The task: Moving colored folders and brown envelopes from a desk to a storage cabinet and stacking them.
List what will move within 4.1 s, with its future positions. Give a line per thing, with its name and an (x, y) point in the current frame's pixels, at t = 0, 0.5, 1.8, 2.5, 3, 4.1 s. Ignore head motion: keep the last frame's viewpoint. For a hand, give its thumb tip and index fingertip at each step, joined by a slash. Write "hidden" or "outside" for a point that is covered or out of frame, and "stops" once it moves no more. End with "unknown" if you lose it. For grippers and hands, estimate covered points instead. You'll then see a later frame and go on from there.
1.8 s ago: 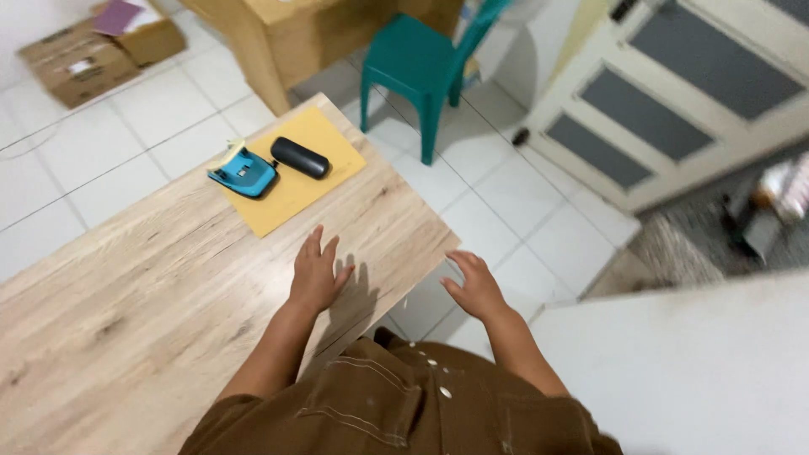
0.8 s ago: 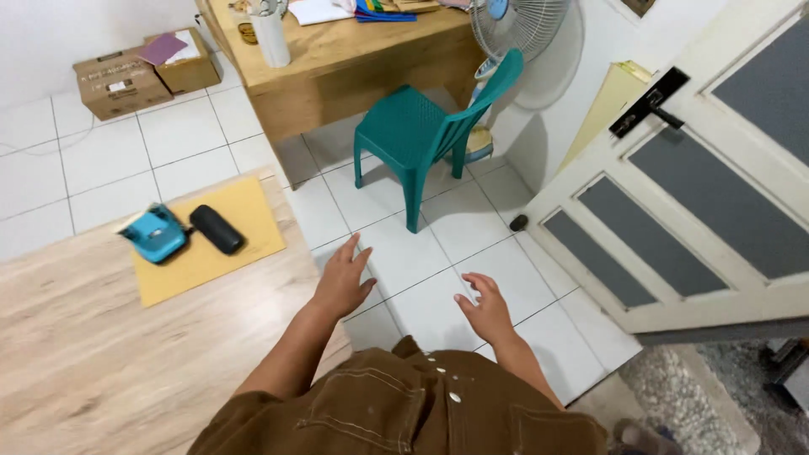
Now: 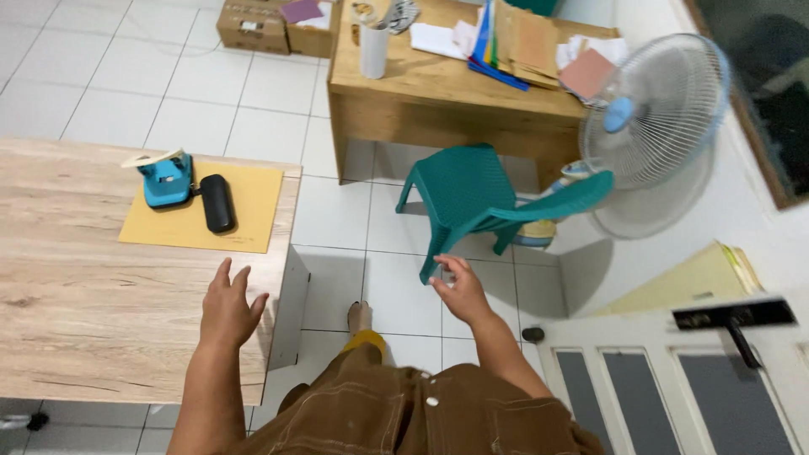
left hand: (263, 298)/(245, 269) (298, 166)/(293, 141) outside outside outside outside
right hand: (432, 281)/(435, 259) (439, 155)/(443, 138) (474, 6)/outside outside outside outside

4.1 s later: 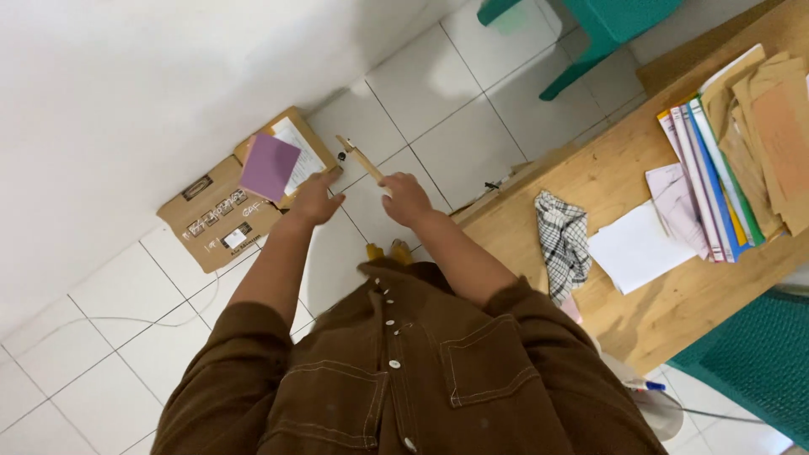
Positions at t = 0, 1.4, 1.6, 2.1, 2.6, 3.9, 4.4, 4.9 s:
blue plastic folder: hidden hidden hidden hidden hidden (735, 215) (461, 288) (294, 268)
red folder: hidden hidden hidden hidden hidden (702, 332) (347, 373) (179, 387)
wooden desk cabinet door: (364, 163) (555, 145) stops
left hand: (343, 196)/(340, 172) (563, 108)/(556, 102) (640, 104)/(635, 100) (752, 89)/(773, 80) (723, 105)/(770, 115) (704, 166)/(706, 169) (492, 249)/(502, 262) (362, 248)/(375, 264)
right hand: (386, 197)/(381, 186) (586, 163)/(605, 150) (631, 170)/(652, 162) (685, 162)/(697, 168) (701, 134)/(675, 157) (670, 180)/(654, 233) (392, 224)/(348, 266) (237, 208)/(193, 243)

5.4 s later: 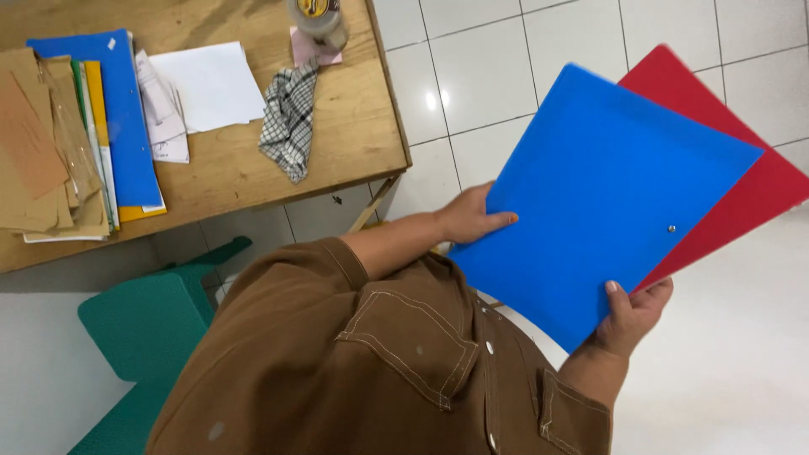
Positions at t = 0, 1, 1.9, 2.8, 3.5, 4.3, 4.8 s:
blue plastic folder: (600, 202) (199, 197) (167, 207) (71, 255) (437, 105) (679, 47) outside
red folder: (720, 152) (305, 117) hidden outside (611, 24) outside outside
wooden desk cabinet door: (373, 205) (373, 205) (357, 218) (322, 206) hidden hidden hidden
left hand: (515, 218)/(517, 188) (180, 261)/(177, 255) (147, 247)/(123, 225) (112, 321)/(88, 303) (363, 180)/(354, 141) (580, 104)/(587, 60) outside
right hand: (612, 281)/(655, 262) (369, 179)/(376, 175) (347, 224)/(360, 215) (258, 219)/(269, 215) (472, 196)/(507, 155) (688, 143)/(733, 110) outside

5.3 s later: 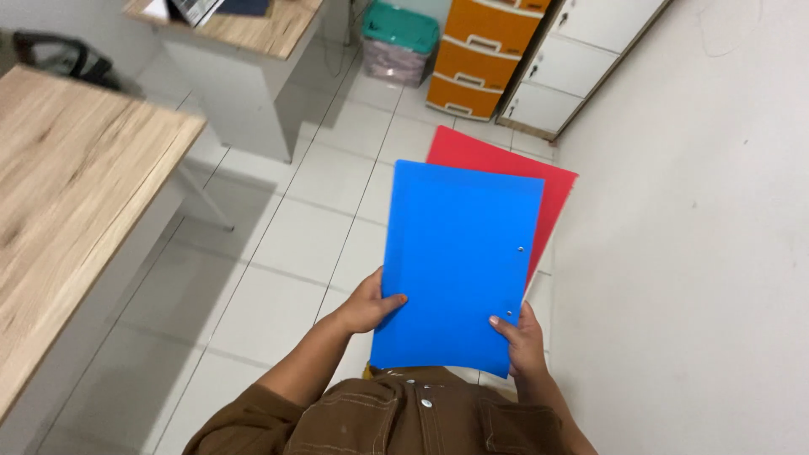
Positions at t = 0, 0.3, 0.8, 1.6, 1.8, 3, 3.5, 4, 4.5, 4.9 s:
blue plastic folder: (455, 265) (466, 111) outside outside outside outside outside outside outside hidden
red folder: (512, 167) (528, 16) outside outside outside outside outside outside outside hidden
left hand: (405, 296)/(405, 263) (396, 156)/(413, 142) (367, 51)/(356, 43) outside outside outside outside outside outside outside
right hand: (492, 318)/(504, 292) (494, 179)/(503, 172) (412, 40)/(428, 35) outside outside outside outside outside outside outside

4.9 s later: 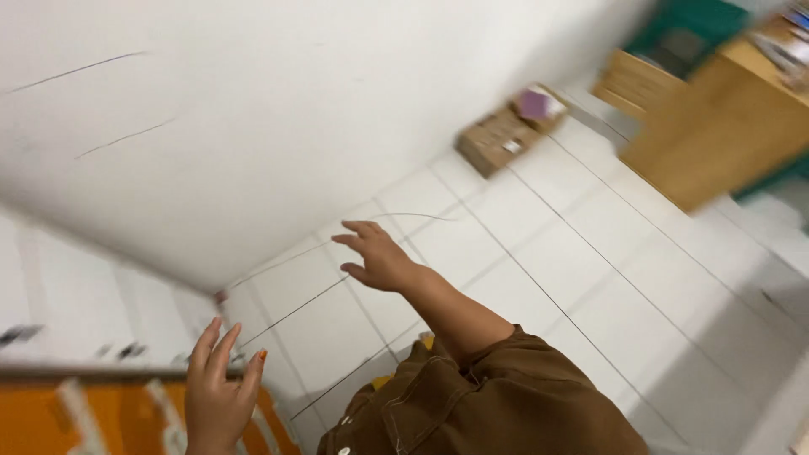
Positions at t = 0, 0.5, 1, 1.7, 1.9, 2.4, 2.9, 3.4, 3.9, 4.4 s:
wooden desk cabinet door: (636, 86) (636, 86) (636, 86) (636, 86) (636, 86) (636, 86) (636, 86) (661, 117) (713, 108) (721, 122)
left hand: (259, 356)/(240, 329) (495, 224)/(493, 204) (560, 169)/(559, 155) (720, 95)/(732, 86) (747, 79)/(758, 72) (755, 52)/(760, 49) (704, 86)/(689, 96) (678, 108)/(658, 116) (729, 89)/(714, 107) (718, 119)/(715, 125)
right hand: (345, 268)/(334, 238) (587, 252)/(588, 233) (677, 196)/(682, 182) (765, 153)/(773, 146) (797, 128)/(805, 120) (792, 53)/(792, 47) (769, 52)/(768, 46) (741, 74)/(738, 70) (744, 64)/(740, 69) (751, 91)/(743, 97)

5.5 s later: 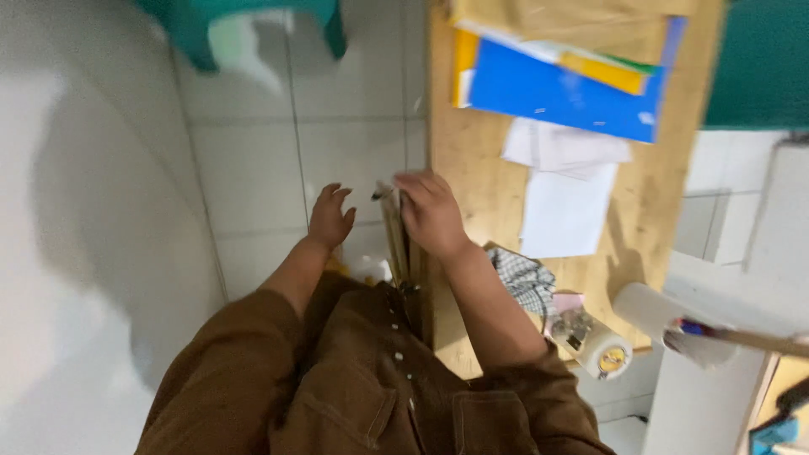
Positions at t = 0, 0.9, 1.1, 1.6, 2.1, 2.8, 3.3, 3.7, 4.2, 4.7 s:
left hand: (352, 206)/(349, 189) (413, 145)/(414, 131) (470, 85)/(479, 82) (412, 216)/(418, 217) (341, 164)/(348, 169) (355, 151)/(362, 171) (391, 176)/(407, 189) (400, 179)/(415, 195) (393, 153)/(410, 174) (372, 124)/(393, 144)
right hand: (404, 195)/(392, 182) (529, 330)/(534, 318) (500, 307)/(507, 297) (412, 307)/(418, 298) (332, 222)/(347, 228) (373, 211)/(399, 226) (387, 186)/(385, 193) (399, 171)/(395, 177) (394, 163)/(393, 169) (394, 175)/(400, 186)

